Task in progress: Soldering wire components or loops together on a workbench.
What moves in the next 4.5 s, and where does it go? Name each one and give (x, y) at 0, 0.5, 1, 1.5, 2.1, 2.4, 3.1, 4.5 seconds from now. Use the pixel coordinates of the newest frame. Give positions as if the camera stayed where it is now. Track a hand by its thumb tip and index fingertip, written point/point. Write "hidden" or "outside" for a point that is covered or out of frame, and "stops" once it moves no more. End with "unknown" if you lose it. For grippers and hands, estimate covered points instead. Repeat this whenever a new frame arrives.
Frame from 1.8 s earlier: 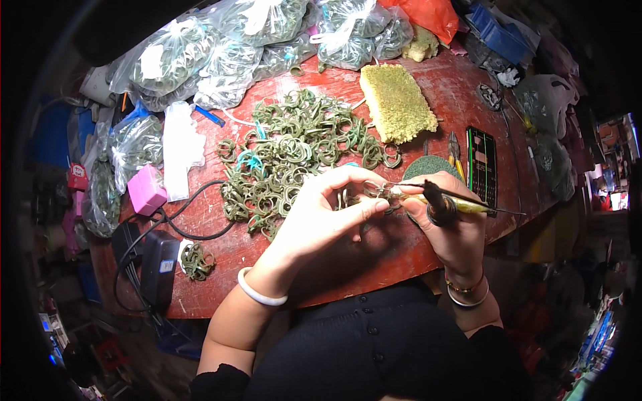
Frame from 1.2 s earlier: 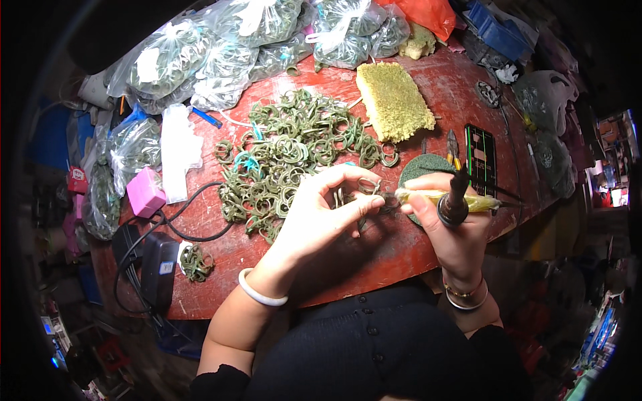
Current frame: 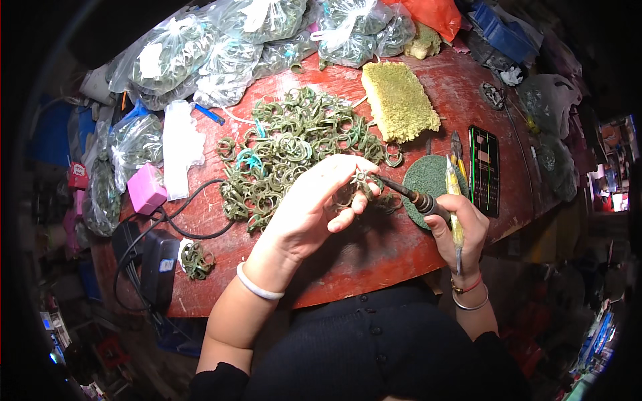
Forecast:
soldering iron with grey handle: (423, 204) (415, 205) hidden hidden (422, 205) (417, 206) (455, 190) (453, 192)
yellow-wrapped carving tool: (456, 209) (450, 211) hidden hidden (454, 210) (452, 210) (471, 201) (455, 187)
left hand: (347, 163)/(369, 164) (348, 165)/(369, 172) (351, 166)/(372, 174) (352, 166)/(372, 175) (351, 167)/(371, 176) (348, 165)/(369, 173) (348, 162)/(369, 178) (348, 164)/(370, 178)

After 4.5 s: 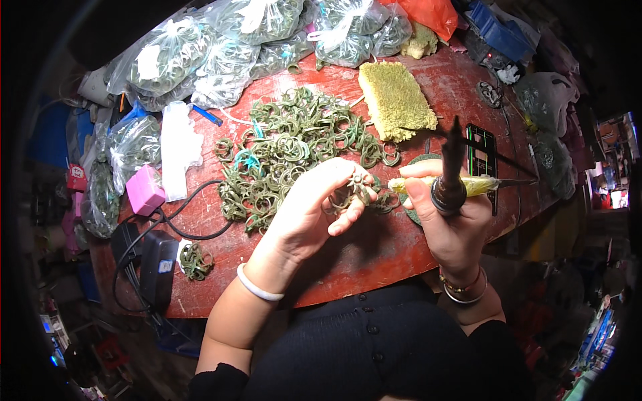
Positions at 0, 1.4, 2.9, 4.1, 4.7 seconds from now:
soldering iron with grey handle: (449, 190) hidden (403, 148) (412, 205) (410, 204)
yellow-wrapped carving tool: (451, 185) hidden (445, 175) (447, 211) (446, 211)
left hand: (345, 164)/(366, 178) (333, 159)/(352, 176) (362, 186)/(362, 176) (352, 179)/(363, 174) (351, 182)/(365, 176)

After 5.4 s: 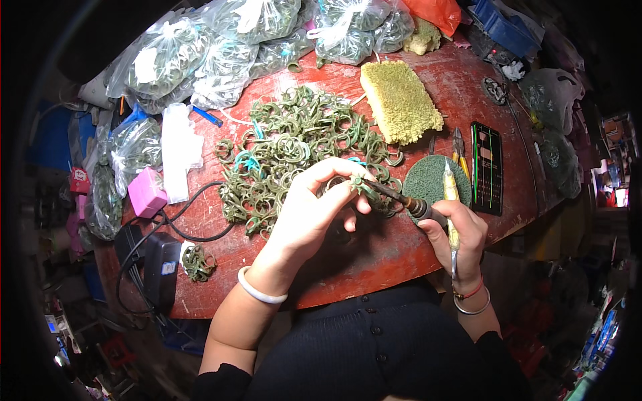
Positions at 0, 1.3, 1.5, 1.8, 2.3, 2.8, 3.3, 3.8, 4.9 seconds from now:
soldering iron with grey handle: (416, 208) (425, 204) (418, 207) (415, 208) (414, 208) (416, 209) (415, 209) (509, 197) (473, 211)
yellow-wrapped carving tool: (452, 214) (457, 209) (452, 210) (450, 211) (449, 211) (451, 211) (450, 211) (473, 192) (451, 201)
left hand: (354, 183)/(367, 178) (353, 181)/(366, 174) (353, 180)/(365, 173) (353, 182)/(366, 176) (353, 184)/(369, 177) (353, 184)/(366, 177) (352, 183)/(366, 176) (358, 185)/(369, 179) (377, 203)/(383, 182)
right hand: (417, 221)/(436, 213) (422, 219)/(440, 204) (418, 222)/(435, 209) (417, 222)/(434, 209) (416, 222)/(432, 210) (417, 223)/(434, 210) (416, 222)/(433, 211) (459, 205)/(447, 172) (421, 206)/(421, 190)

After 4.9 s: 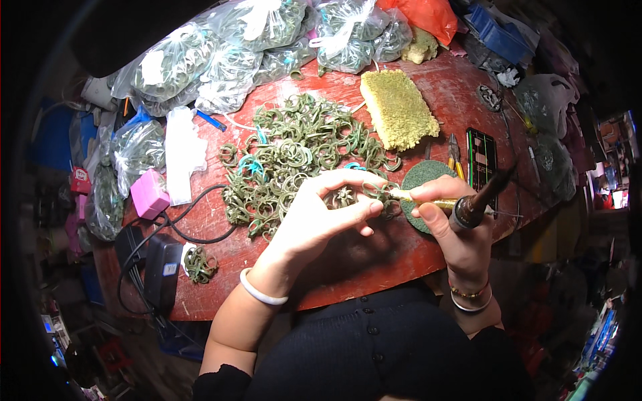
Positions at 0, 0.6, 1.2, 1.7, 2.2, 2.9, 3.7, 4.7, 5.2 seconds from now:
soldering iron with grey handle: (468, 212) (473, 205) (484, 196) (479, 212) (451, 214) (461, 204) (444, 202) (454, 193) (389, 183)
yellow-wrapped carving tool: (447, 203) (450, 200) (452, 194) (452, 201) (438, 201) (445, 198) (448, 200) (459, 193) (420, 192)
small bunch of green rings: (365, 193) (367, 193) (362, 190) (353, 177) (353, 179) (362, 181) (365, 182) (359, 170) (347, 191)
left hand: (377, 205)/(382, 185) (377, 202)/(383, 181) (355, 178)/(376, 164) (357, 188)/(355, 158) (359, 190)/(355, 161) (364, 190)/(368, 163) (367, 191)/(366, 167) (352, 172)/(358, 156) (322, 161)/(373, 154)
right hand: (418, 207)/(419, 192) (428, 198)/(423, 188) (437, 194)/(431, 181) (431, 200)/(430, 180) (404, 206)/(413, 182) (420, 197)/(421, 179) (412, 205)/(413, 188) (424, 196)/(424, 183) (386, 198)/(392, 171)

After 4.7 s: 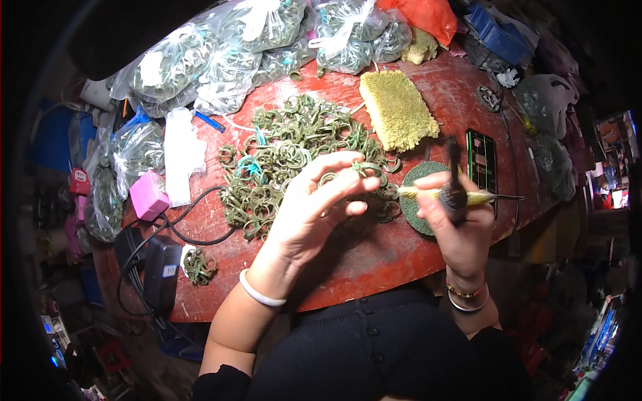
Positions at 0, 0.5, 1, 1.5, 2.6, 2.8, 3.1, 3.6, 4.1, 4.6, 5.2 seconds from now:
soldering iron with grey handle: (453, 195) (388, 186) (393, 162) (363, 179) (399, 146) (404, 149) (449, 176) (461, 192) (442, 188) (447, 187) (432, 155)
yellow-wrapped carving tool: (458, 195) (419, 195) (426, 185) (404, 191) (427, 175) (433, 178) (440, 181) (444, 193) (437, 189) (439, 189) (449, 170)
small bunch of green rings: (357, 172) (345, 193) (351, 194) (347, 200) (366, 193) (363, 192) (349, 189) (346, 187) (356, 191) (355, 190) (332, 184)
left hand: (350, 174)/(357, 158) (320, 164)/(372, 156) (329, 168)/(377, 155) (325, 162)/(372, 161) (357, 185)/(368, 173) (356, 187)/(365, 174) (343, 183)/(352, 167) (341, 185)/(348, 167) (351, 184)/(357, 173) (352, 183)/(357, 173) (320, 171)/(342, 158)
right hand: (423, 198)/(423, 185) (385, 201)/(391, 173) (390, 186)/(394, 159) (370, 196)/(372, 172) (385, 176)/(390, 157) (392, 177)/(395, 157) (407, 190)/(412, 170) (420, 197)/(418, 183) (401, 192)/(408, 178) (402, 190)/(399, 187) (411, 169)/(411, 153)

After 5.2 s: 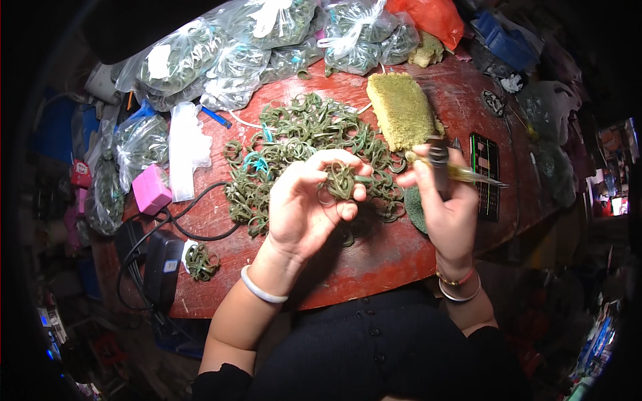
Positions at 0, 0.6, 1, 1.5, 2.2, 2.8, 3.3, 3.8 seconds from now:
soldering iron with grey handle: (438, 156) (410, 140) (426, 143) (491, 178) (497, 172) (472, 175) (462, 168) (490, 167)
yellow-wrapped carving tool: (454, 171) (443, 172) (436, 175) (459, 179) (454, 187) (452, 185) (450, 179) (469, 174)
small bunch of green rings: (340, 181) (351, 196) (367, 193) (357, 194) (368, 191) stops
left hand: (329, 168)/(351, 157) (362, 182)/(361, 177) (386, 203)/(381, 180) (382, 200)/(377, 184) (383, 201)/(385, 175) (382, 203)/(385, 179) (386, 212)/(389, 187) (386, 210)/(391, 182)
right hand: (418, 169)/(418, 153) (397, 177)/(408, 155) (399, 188)/(408, 162) (440, 184)/(436, 163) (444, 183)/(432, 174) (433, 183)/(427, 171) (421, 183)/(421, 172) (442, 173)/(440, 165)

